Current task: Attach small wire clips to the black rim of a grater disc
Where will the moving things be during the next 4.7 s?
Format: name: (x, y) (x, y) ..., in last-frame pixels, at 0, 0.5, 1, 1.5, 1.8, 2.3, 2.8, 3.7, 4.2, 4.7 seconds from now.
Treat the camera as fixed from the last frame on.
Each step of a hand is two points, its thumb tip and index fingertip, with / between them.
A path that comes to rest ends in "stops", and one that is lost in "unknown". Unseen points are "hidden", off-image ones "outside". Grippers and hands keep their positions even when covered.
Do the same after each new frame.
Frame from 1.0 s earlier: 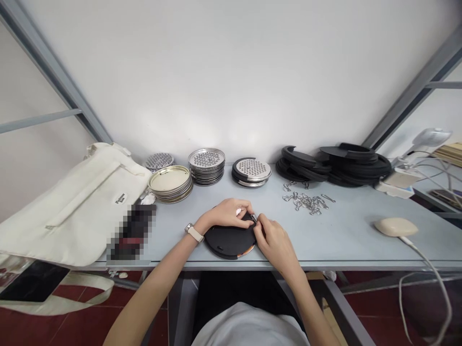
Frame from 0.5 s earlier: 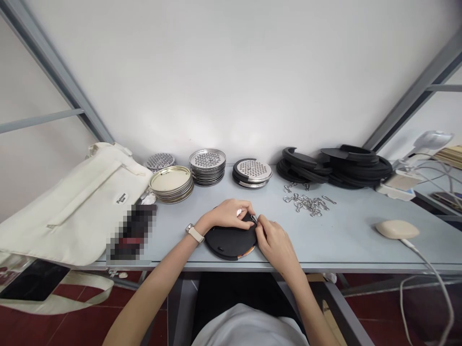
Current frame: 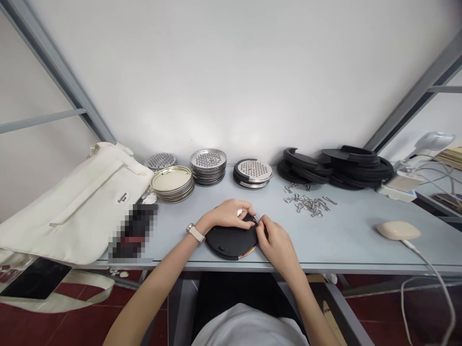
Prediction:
black-rimmed grater disc: (232, 236) (232, 236) (231, 235) (229, 243) (226, 245) stops
small wire clip: (256, 221) (255, 218) (254, 217) (252, 222) (250, 223) (250, 227) stops
left hand: (253, 225)/(251, 219) (253, 226)/(251, 218) (250, 224)/(258, 214) (250, 229)/(256, 222) (248, 231)/(252, 225) stops
right hand: (259, 224)/(261, 233) (261, 223)/(259, 230) (261, 224)/(256, 229) (258, 227)/(254, 232) (255, 227)/(253, 234) stops

